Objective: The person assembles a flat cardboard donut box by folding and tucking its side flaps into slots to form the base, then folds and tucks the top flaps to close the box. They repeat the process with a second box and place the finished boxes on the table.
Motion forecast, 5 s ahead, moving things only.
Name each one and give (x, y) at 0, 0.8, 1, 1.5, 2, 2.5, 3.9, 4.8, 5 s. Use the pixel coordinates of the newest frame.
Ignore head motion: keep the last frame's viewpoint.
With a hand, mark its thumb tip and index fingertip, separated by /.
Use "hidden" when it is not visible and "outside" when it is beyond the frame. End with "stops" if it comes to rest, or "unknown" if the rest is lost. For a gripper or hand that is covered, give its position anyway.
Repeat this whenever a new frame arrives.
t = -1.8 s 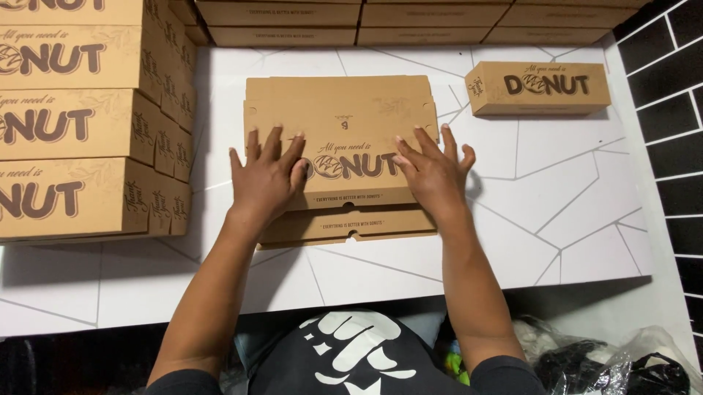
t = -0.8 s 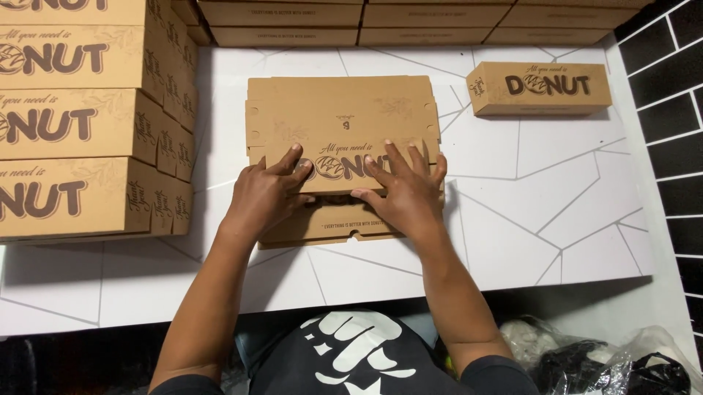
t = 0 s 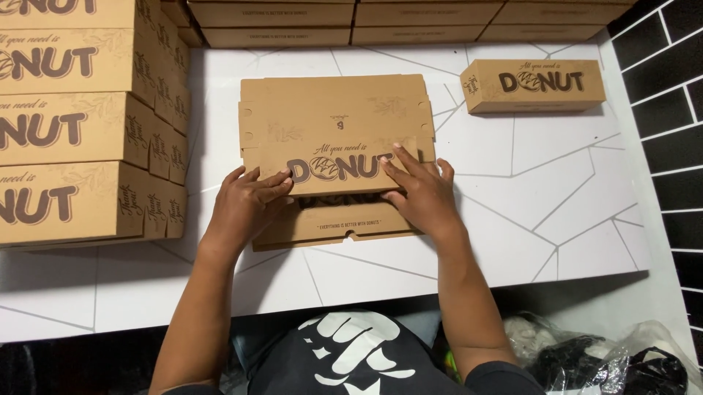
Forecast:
brown cardboard donut box: (339, 169) (340, 168) (341, 167) (341, 171) (338, 170) (340, 172) (341, 156) (334, 152) (332, 152)
left hand: (282, 197)/(291, 185) (337, 192)/(340, 181) (319, 194)/(328, 183) (292, 182)/(282, 141) (294, 185)/(293, 158) (317, 215)/(299, 150) (364, 108)/(379, 98) (419, 99)/(431, 101) (410, 103)/(430, 106)
right hand: (390, 198)/(382, 164) (365, 193)/(362, 184) (376, 190)/(376, 184) (395, 160)/(401, 139) (325, 153)/(319, 140) (391, 204)/(387, 168) (419, 187)/(430, 155) (431, 128)/(426, 120) (429, 121)/(426, 122)

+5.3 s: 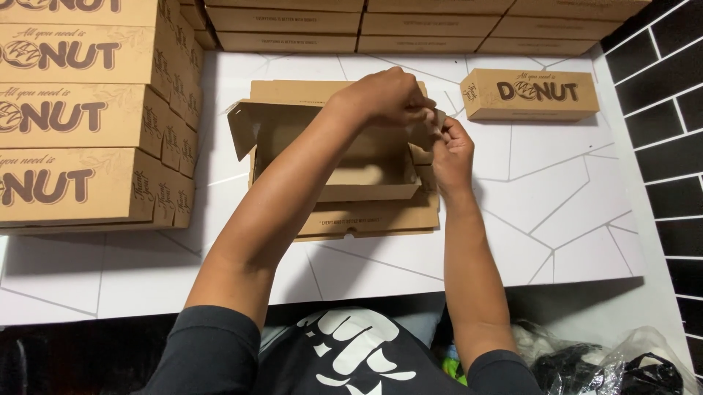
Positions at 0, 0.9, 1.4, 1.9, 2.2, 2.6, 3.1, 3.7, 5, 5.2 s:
brown cardboard donut box: (336, 151) (327, 152) (325, 153) (323, 152) stops
left hand: (423, 113)/(428, 112) (412, 115)/(413, 108) (415, 128)/(401, 132) (408, 132)/(410, 130) (408, 133)/(410, 125) (410, 136)/(412, 125) (411, 130)/(410, 125) (410, 131)/(410, 123) (404, 135)/(406, 134) (408, 139)/(407, 133)
right hand: (432, 138)/(428, 119) (430, 125)/(426, 120) (422, 131)/(418, 124) (423, 130)/(421, 125) (421, 129)/(420, 126) (417, 127)/(418, 126) (420, 131)/(421, 129) (415, 134)/(416, 130) stops

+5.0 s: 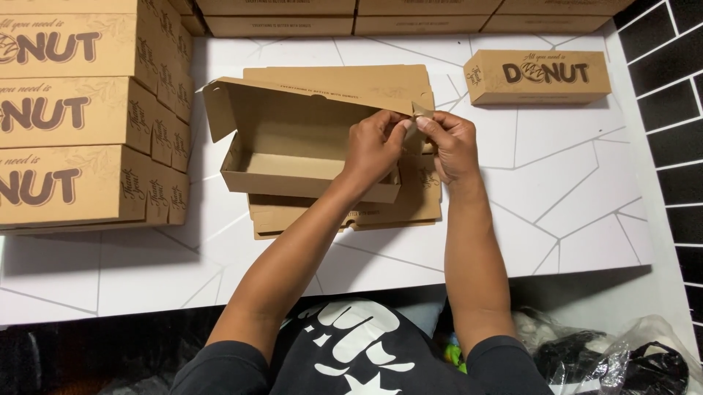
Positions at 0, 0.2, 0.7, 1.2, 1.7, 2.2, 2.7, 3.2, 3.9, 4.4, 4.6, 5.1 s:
brown cardboard donut box: (315, 144) (315, 145) (314, 148) (314, 149) (316, 148) (316, 145) (328, 146) (348, 148) (343, 144) (342, 146) (343, 146) (348, 149)
left hand: (404, 123)/(406, 122) (408, 127)/(407, 121) (414, 128)/(412, 124) (408, 134)/(405, 128) (411, 134)/(413, 128) (391, 133)/(387, 150) (387, 142)/(401, 134) (269, 158)/(274, 97) (250, 142)/(271, 75) (241, 156)/(243, 82) (243, 158)/(248, 82) (255, 156)/(255, 79)
right hand: (413, 120)/(417, 118) (412, 120)/(415, 118) (412, 121)/(413, 121) (408, 124)/(412, 123) (413, 125)/(416, 129) (405, 143)/(414, 129) (426, 120)/(427, 115) (448, 126)/(436, 97) (447, 130)/(433, 100) (451, 133)/(429, 102) (450, 123)/(424, 99) (308, 129)/(292, 123)

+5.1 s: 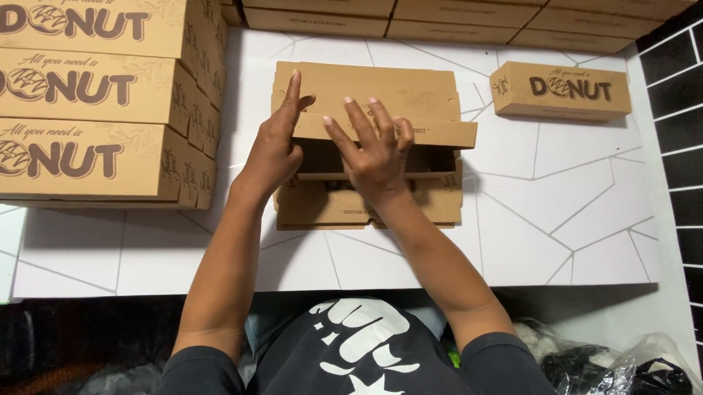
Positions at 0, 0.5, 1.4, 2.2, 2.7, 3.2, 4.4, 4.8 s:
left hand: (284, 148)/(295, 72) (295, 126)/(282, 125) (290, 129)/(282, 132) (287, 144)/(282, 126) (290, 142)/(286, 127) (292, 141)/(285, 132) (301, 146)/(293, 132) (287, 144)/(285, 125)
right hand: (340, 125)/(327, 118) (343, 138)/(337, 146) (301, 135)/(309, 137) (297, 152)/(305, 149) (303, 152)/(300, 149) (306, 146)/(301, 152) (318, 134)/(311, 137) (353, 181)/(359, 180)

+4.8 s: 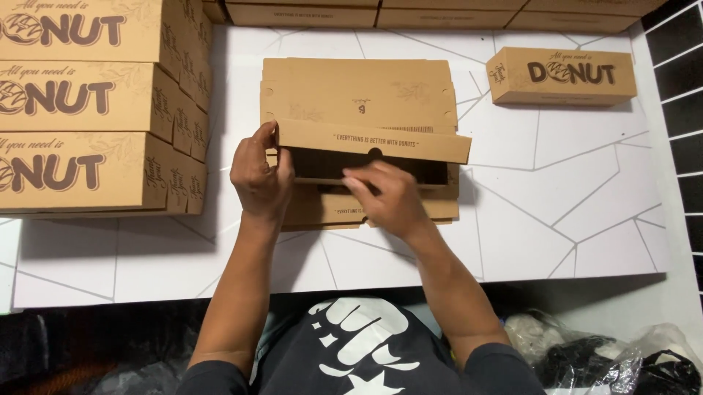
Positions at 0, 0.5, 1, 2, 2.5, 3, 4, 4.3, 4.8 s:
left hand: (275, 144)/(271, 124) (263, 150)/(287, 115) (263, 151)/(284, 123) (270, 151)/(287, 126) (270, 155)/(287, 131) (278, 156)/(290, 136) (280, 164)/(295, 143) stops
right hand: (344, 179)/(350, 177) (463, 155)/(453, 115) (468, 146)/(447, 111) (466, 146)/(445, 118) (463, 160)/(446, 127) (462, 163)/(460, 134) (463, 170)/(460, 138) stops

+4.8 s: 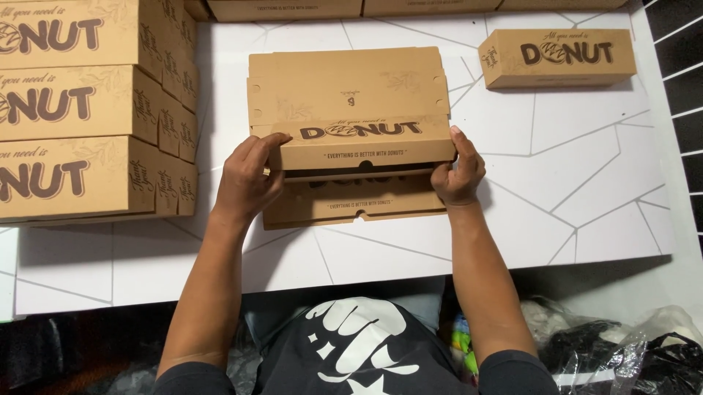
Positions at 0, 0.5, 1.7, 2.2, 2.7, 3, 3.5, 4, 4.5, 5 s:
left hand: (270, 160)/(286, 137) (271, 163)/(285, 139) (269, 163)/(284, 136) (268, 163)/(283, 134) (266, 155)/(281, 134) (259, 156)/(271, 123) (273, 177)/(281, 139) (304, 174)/(303, 159) (337, 165)/(339, 168) (331, 166)/(332, 169)
right hand: (458, 156)/(452, 128) (457, 157)/(452, 130) (456, 157)/(450, 130) (461, 149)/(447, 128) (453, 137)/(440, 121) (455, 155)/(456, 115) (426, 167)/(435, 128) (411, 169)/(413, 153) (370, 165)/(372, 164) (380, 164)/(384, 164)

